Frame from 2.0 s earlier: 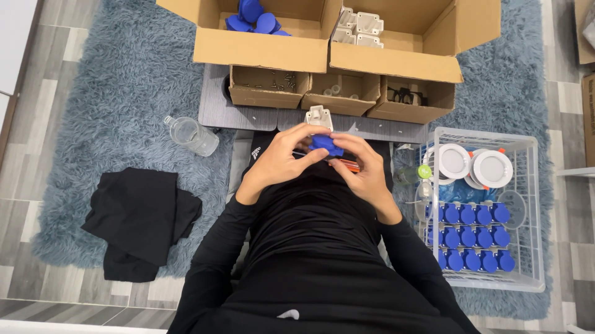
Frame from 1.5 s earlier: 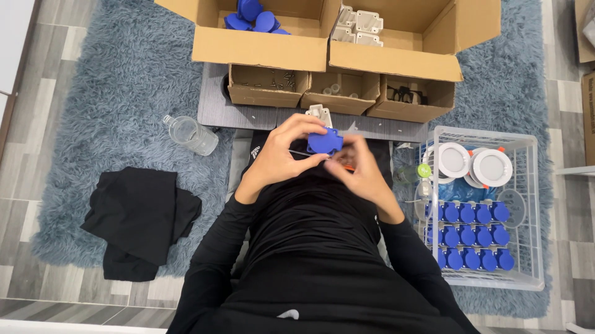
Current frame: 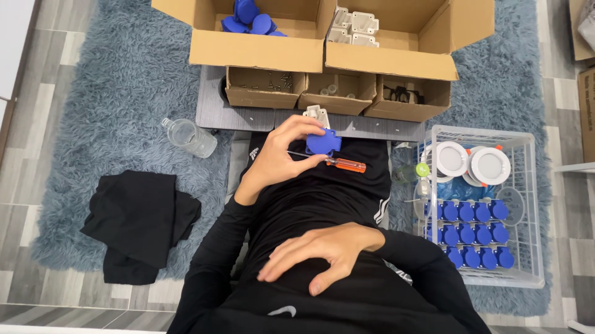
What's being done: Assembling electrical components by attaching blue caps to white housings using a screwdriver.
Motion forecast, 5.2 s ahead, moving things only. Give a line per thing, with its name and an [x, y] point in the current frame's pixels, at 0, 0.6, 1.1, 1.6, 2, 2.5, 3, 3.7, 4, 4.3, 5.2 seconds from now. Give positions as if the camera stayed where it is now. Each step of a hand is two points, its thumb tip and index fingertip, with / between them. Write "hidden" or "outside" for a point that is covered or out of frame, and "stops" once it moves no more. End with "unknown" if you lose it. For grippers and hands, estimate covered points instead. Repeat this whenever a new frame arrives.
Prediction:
blue socket cap with black terminal core: [323, 142] [324, 142] [309, 80] [295, 19] hidden hidden hidden hidden hidden hidden hidden
white plastic housing: [316, 116] [316, 116] [316, 116] [316, 116] [316, 116] [316, 116] [316, 116] [319, 120] [328, 126] [330, 125] [337, 126]
left hand: [321, 159]/[322, 133] [322, 158]/[323, 134] [313, 93]/[308, 65] [299, 33]/[299, 6] [309, 25]/[306, 7] [356, 106]/[358, 89] [308, 125]/[305, 106] [333, 135]/[314, 106] [338, 142]/[324, 109] [337, 142]/[331, 111] [292, 252]/[309, 253]
right hand: [313, 294]/[272, 277] [316, 294]/[273, 271] [325, 308]/[278, 297] [336, 307]/[285, 299] [272, 254]/[260, 269] [269, 280]/[275, 285] [348, 145]/[350, 137] [355, 130]/[355, 128] [356, 122]/[356, 119] [354, 122]/[354, 120] [346, 127]/[347, 124]

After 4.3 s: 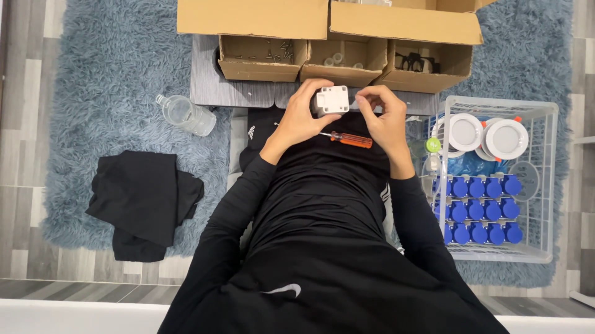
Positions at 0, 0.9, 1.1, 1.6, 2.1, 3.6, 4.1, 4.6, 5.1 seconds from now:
left hand: [339, 118]/[333, 84] [290, 239]/[308, 240] [294, 243]/[304, 241] [314, 243]/[309, 241] [332, 120]/[325, 93] [339, 118]/[329, 86] stops
right hand: [358, 96]/[358, 94] [349, 102]/[350, 99] [349, 102]/[350, 99] [351, 101]/[352, 99] [357, 97]/[357, 95] [357, 99]/[356, 93] [342, 95]/[340, 91] [336, 88]/[331, 87] [336, 89]/[330, 86]

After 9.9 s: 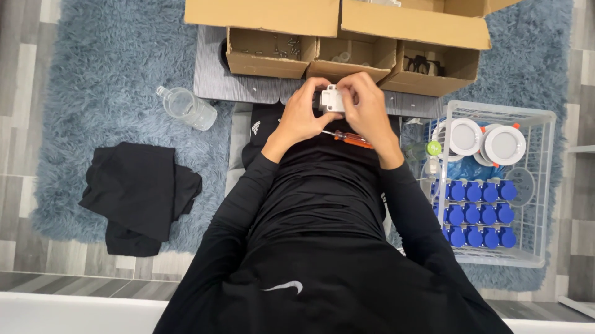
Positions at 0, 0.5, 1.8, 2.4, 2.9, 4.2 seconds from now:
right hand: [344, 90]/[338, 88] [352, 108]/[349, 106] [348, 108]/[345, 106] [346, 107]/[343, 104] [345, 108]/[341, 104] [361, 101]/[357, 96]

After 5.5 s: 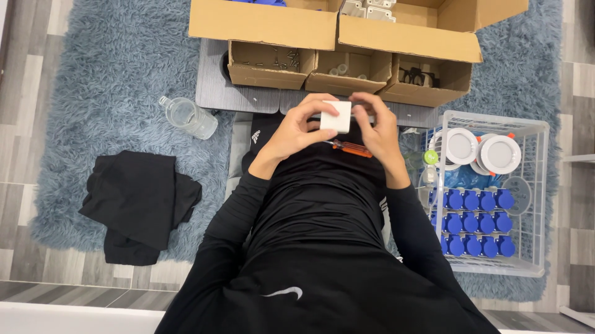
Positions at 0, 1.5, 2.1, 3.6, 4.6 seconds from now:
left hand: [336, 133]/[339, 112] [334, 129]/[335, 102] [337, 136]/[337, 99] [329, 121]/[331, 93] [333, 129]/[333, 94]
right hand: [356, 108]/[352, 98] [341, 136]/[348, 96] [345, 131]/[351, 93] stops

